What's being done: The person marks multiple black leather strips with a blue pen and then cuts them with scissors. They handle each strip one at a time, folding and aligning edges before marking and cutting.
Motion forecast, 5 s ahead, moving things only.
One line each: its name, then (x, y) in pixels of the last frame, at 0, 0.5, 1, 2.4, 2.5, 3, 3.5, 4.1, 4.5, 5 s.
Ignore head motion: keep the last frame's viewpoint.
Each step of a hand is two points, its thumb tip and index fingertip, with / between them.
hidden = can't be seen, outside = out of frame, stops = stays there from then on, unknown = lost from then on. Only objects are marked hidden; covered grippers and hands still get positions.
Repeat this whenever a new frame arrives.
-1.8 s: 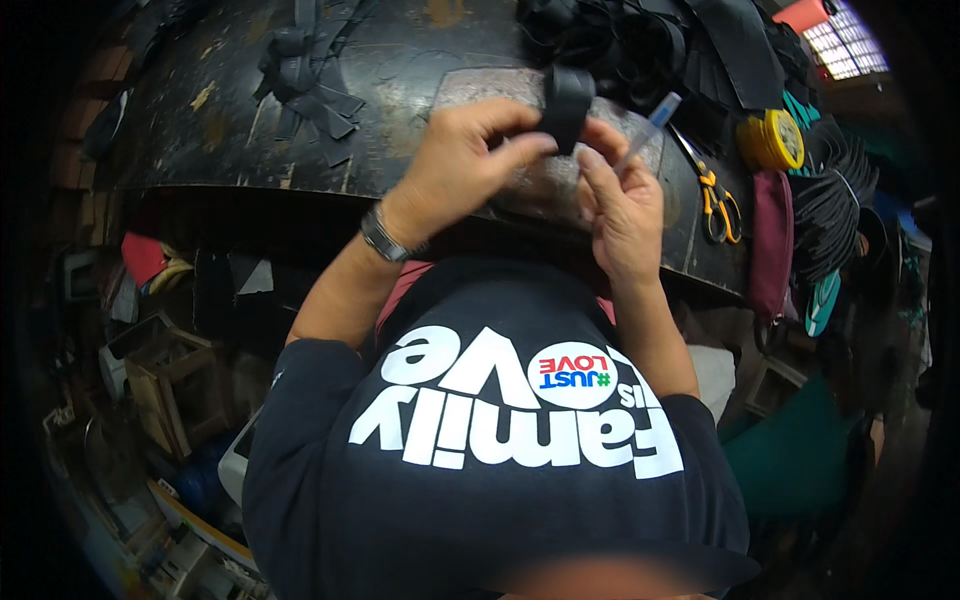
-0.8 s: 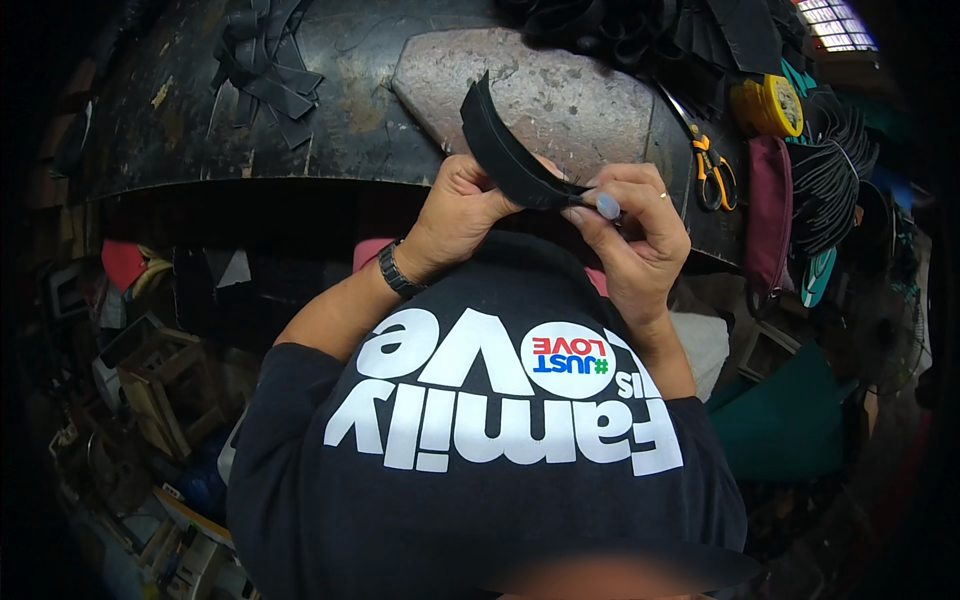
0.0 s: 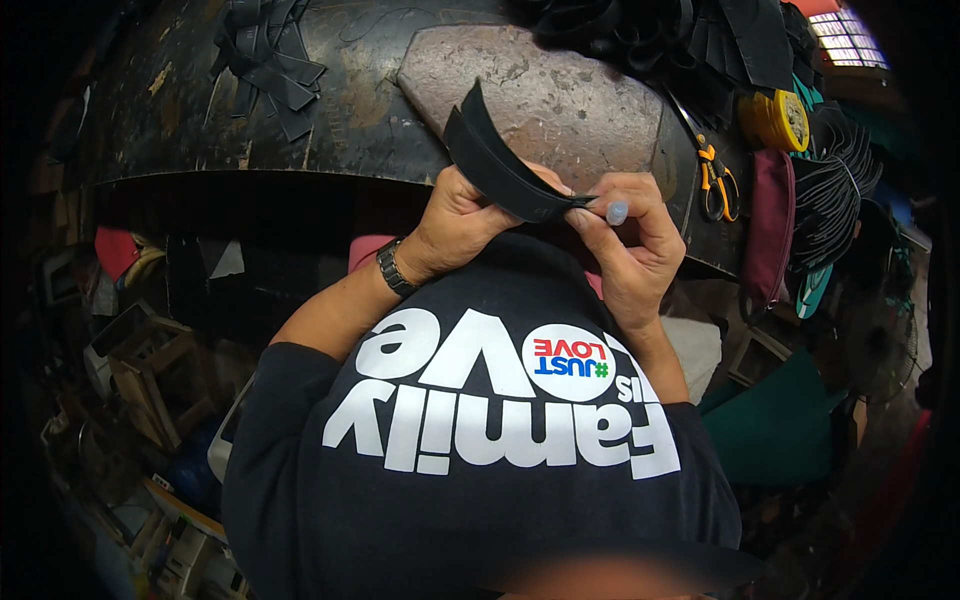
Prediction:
blue ballpoint pen: (615, 216) (616, 219) (599, 222) (563, 195) (565, 201) (633, 185) (611, 175) (611, 177) (627, 163) (626, 166)
black leather strip: (504, 168) (496, 165) (484, 163) (503, 145) (490, 141) (497, 133) (518, 148) (533, 155) outside hidden
left hand: (538, 216)/(555, 196) (547, 233)/(549, 205) (536, 230)/(543, 205) (529, 187)/(533, 175) (520, 173)/(526, 162) (526, 180)/(534, 163) (537, 200)/(541, 179) (543, 196)/(546, 173) (662, 7)/outside outside
right hand: (574, 220)/(596, 214) (566, 225)/(583, 212) (560, 239)/(573, 217) (539, 217)/(548, 213) (548, 209)/(553, 207) (671, 163)/(617, 177) (624, 151)/(583, 175) (636, 145)/(598, 175) (654, 133)/(617, 159) (606, 163)/(591, 177)

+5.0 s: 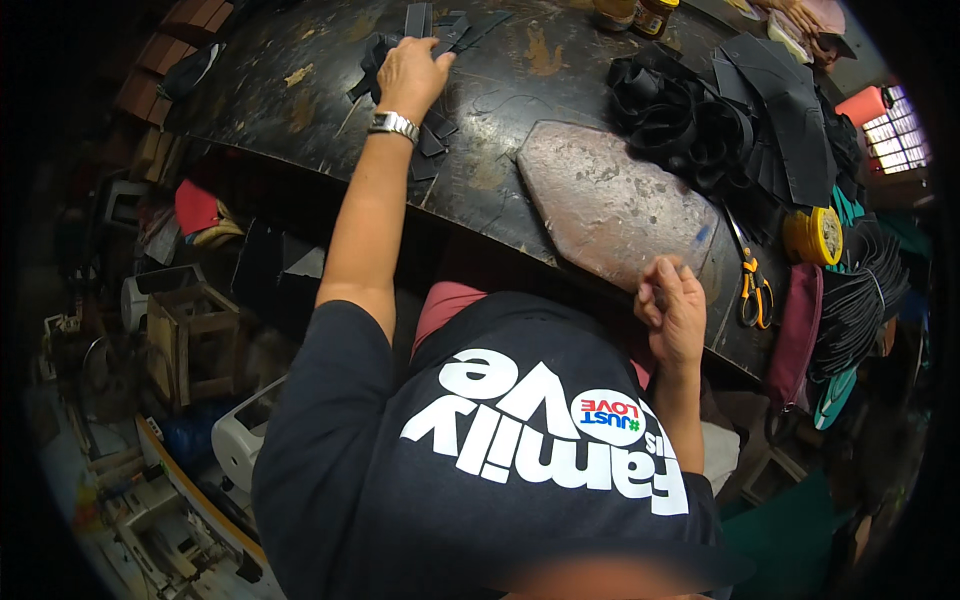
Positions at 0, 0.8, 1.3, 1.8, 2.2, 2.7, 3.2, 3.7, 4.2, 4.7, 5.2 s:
blue ballpoint pen: (679, 267) (650, 252) (668, 243) (681, 209) (697, 253) (653, 277) (674, 275) (672, 284) (667, 282) (660, 283) (641, 282)
black leather strip: hidden hidden (492, 24) (652, 179) (632, 221) (602, 246) (607, 249) (604, 252) (600, 254) (594, 245) (589, 236)
left hand: (455, 55)/(436, 43) (441, 50)/(423, 37) (497, 26)/(484, 18) (635, 179)/(633, 175) (618, 234)/(636, 257) (624, 253)/(634, 229) (611, 273)/(629, 257) (610, 279)/(628, 270) (604, 285)/(620, 270) (602, 287)/(612, 262) (600, 280)/(610, 258)
right hand: (664, 262)/(651, 272) (630, 257)/(609, 263) (642, 243)/(627, 232) (651, 204)/(654, 189) (654, 259)/(657, 247) (631, 288)/(640, 276) (637, 289)/(648, 282) (635, 289)/(650, 285) (631, 284)/(644, 278) (626, 285)/(631, 283) (614, 292)/(623, 282)

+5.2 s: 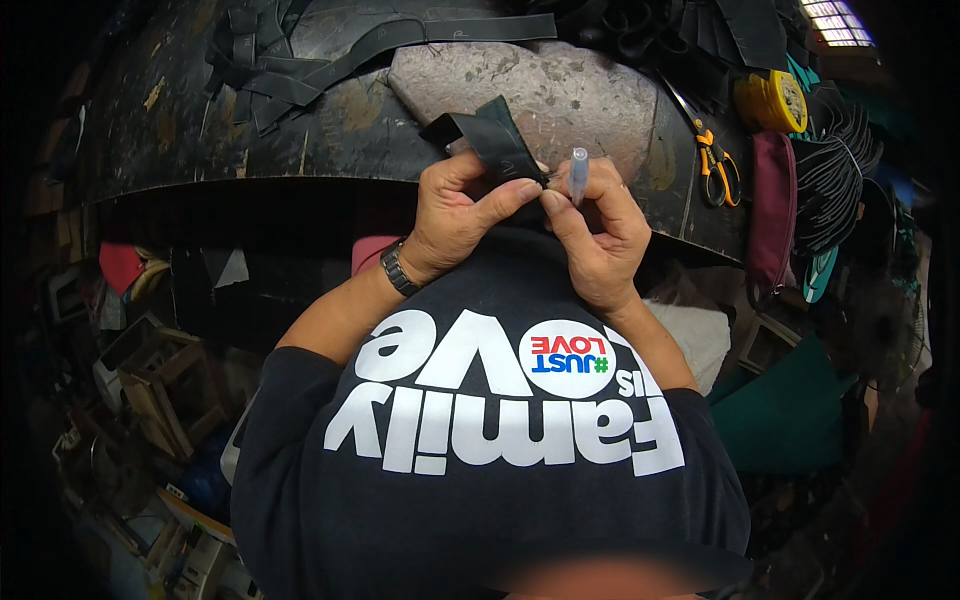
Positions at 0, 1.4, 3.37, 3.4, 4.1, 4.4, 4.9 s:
blue ballpoint pen: (578, 183) (632, 167) (635, 128) (637, 130) (620, 230) (621, 234) (626, 219)
long black leather strip: (410, 30) (410, 30) (583, 103) (585, 105) (489, 158) stops
left hand: (525, 193)/(531, 163) (525, 171)/(531, 153) (526, 140)/(538, 152) (531, 147)/(544, 168) (528, 174)/(545, 158) (530, 182)/(548, 160) (530, 196)/(549, 173)
right hand: (547, 203)/(554, 188) (659, 147)/(608, 162) (598, 112)/(591, 95) (598, 118)/(591, 99) (568, 200)/(588, 181) (567, 196)/(593, 186) (573, 191)/(591, 186)

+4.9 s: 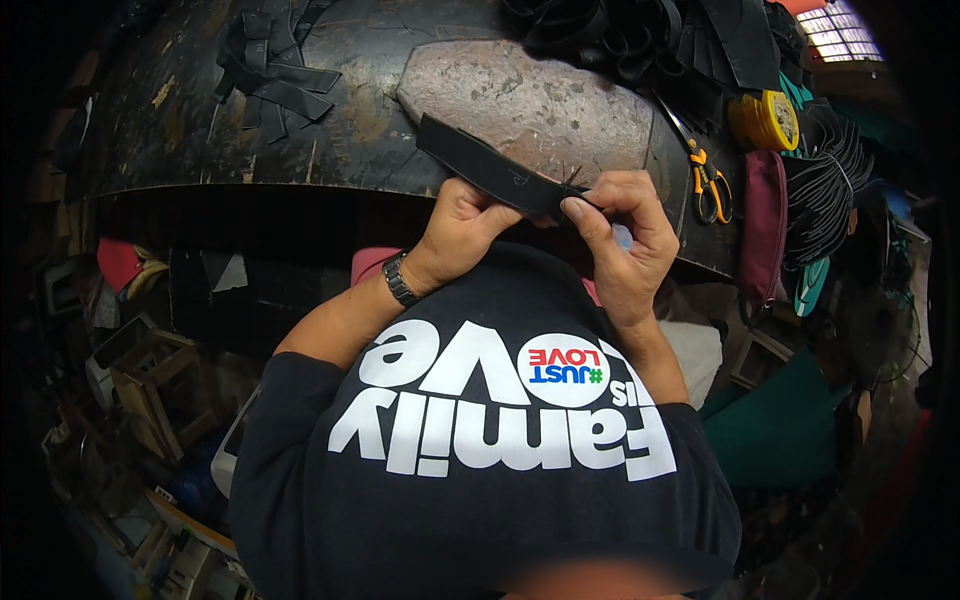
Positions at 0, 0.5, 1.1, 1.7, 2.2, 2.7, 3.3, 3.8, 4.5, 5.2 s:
blue ballpoint pen: (621, 235) (595, 199) (581, 193) (632, 177) (607, 178) (612, 176) (647, 190) (587, 160) (611, 124) (636, 149)
long black leather strip: (498, 172) (486, 151) (483, 126) (486, 123) (511, 128) (540, 115) outside hidden hidden hidden
black leather strip: hidden hidden hidden hidden hidden hidden hidden (251, 32) (567, 119) (590, 128)
left hand: (530, 212)/(549, 190) (534, 199)/(538, 181) (530, 188)/(535, 169) (530, 184)/(532, 166) (535, 199)/(542, 178) (548, 188)/(557, 154) outside (278, 35)/(238, 39) (527, 152)/(529, 131) (542, 163)/(554, 140)
right hand: (572, 208)/(588, 203) (561, 210)/(573, 188) (541, 212)/(557, 205) (658, 157)/(610, 173) (629, 144)/(592, 174) (635, 141)/(601, 177) (662, 161)/(634, 195) (572, 167)/(554, 185) (577, 128)/(567, 123) (600, 144)/(593, 137)

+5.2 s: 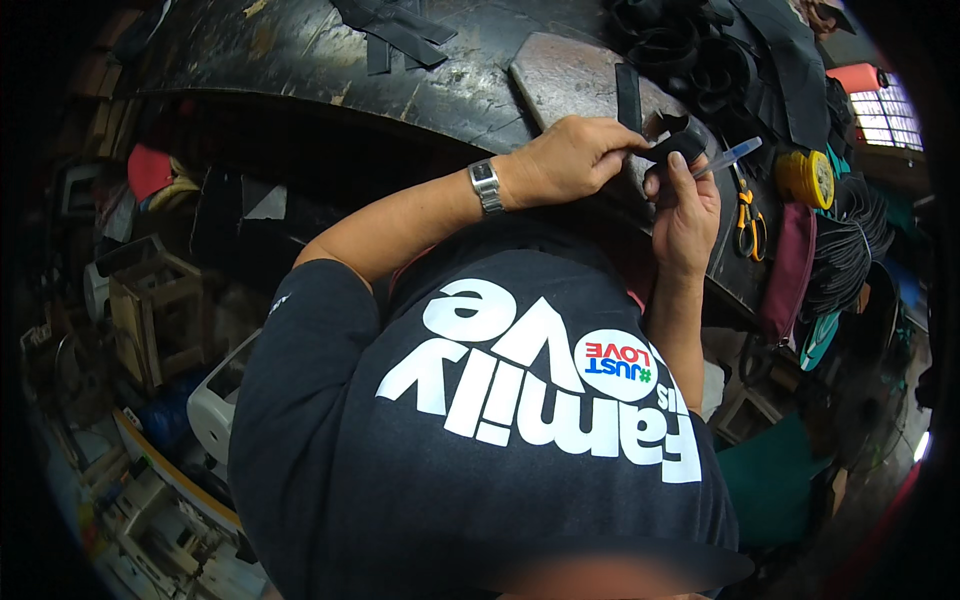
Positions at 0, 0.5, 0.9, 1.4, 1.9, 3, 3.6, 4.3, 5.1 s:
blue ballpoint pen: (705, 169) (697, 158) (679, 211) (675, 189) (692, 197) (644, 196) (711, 201) (684, 190) (715, 190)
black leather strip: (670, 142) (661, 145) (619, 166) (617, 148) (623, 160) (615, 145) (611, 128) (620, 134) (640, 120)
left hand: (623, 162)/(638, 145) (628, 173)/(638, 165) (631, 184)/(639, 191) (620, 174)/(633, 168) (622, 188)/(632, 182) (627, 182)/(633, 164) (620, 164)/(628, 141) (626, 175)/(637, 154) (646, 145)/(651, 132)
right hand: (677, 158)/(671, 151) (674, 169)/(679, 154) (647, 209)/(653, 193) (647, 204)/(660, 191) (654, 205)/(670, 203) (619, 213)/(631, 208) (733, 190)/(689, 192) (692, 174)/(668, 187) (725, 178)/(694, 182)

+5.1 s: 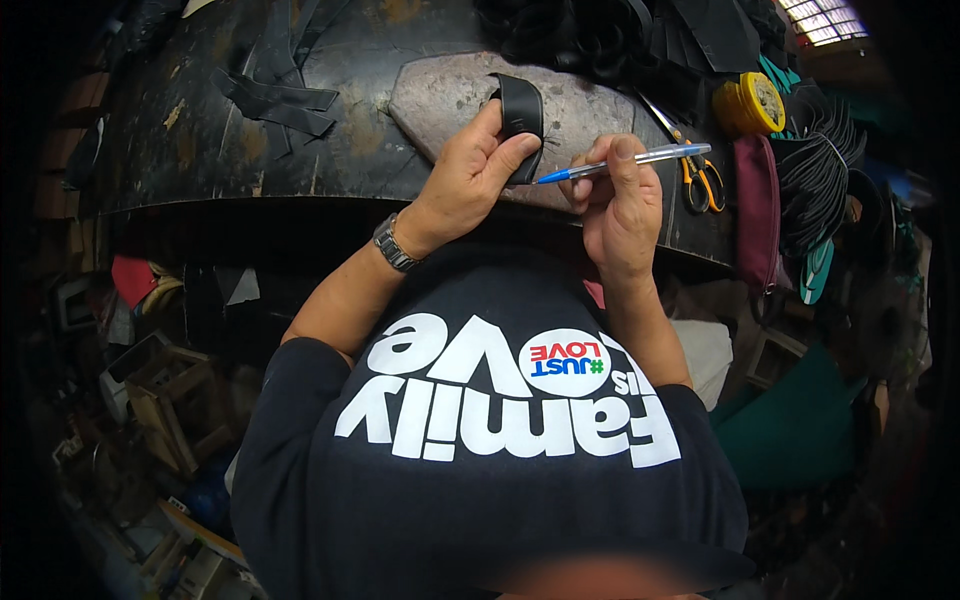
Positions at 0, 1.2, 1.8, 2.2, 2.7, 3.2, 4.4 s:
blue ballpoint pen: (622, 162) (632, 173) (550, 147) (561, 116) (617, 138) (564, 227) (584, 218)
black leather strip: hidden hidden (284, 110) (500, 84) (536, 152) (509, 167) (494, 201)
left hand: (533, 141)/(538, 125) (449, 18)/(432, 3) (270, 95)/(251, 101) (454, 133)/(450, 110) (508, 174)/(541, 206) (527, 185)/(544, 173) (524, 215)/(542, 181)
right hand: (629, 145)/(598, 162) (629, 157)/(601, 175) (529, 152)/(510, 165) (528, 132)/(511, 140) (560, 151)/(550, 139) (547, 220)/(546, 197) (562, 212)/(575, 199)

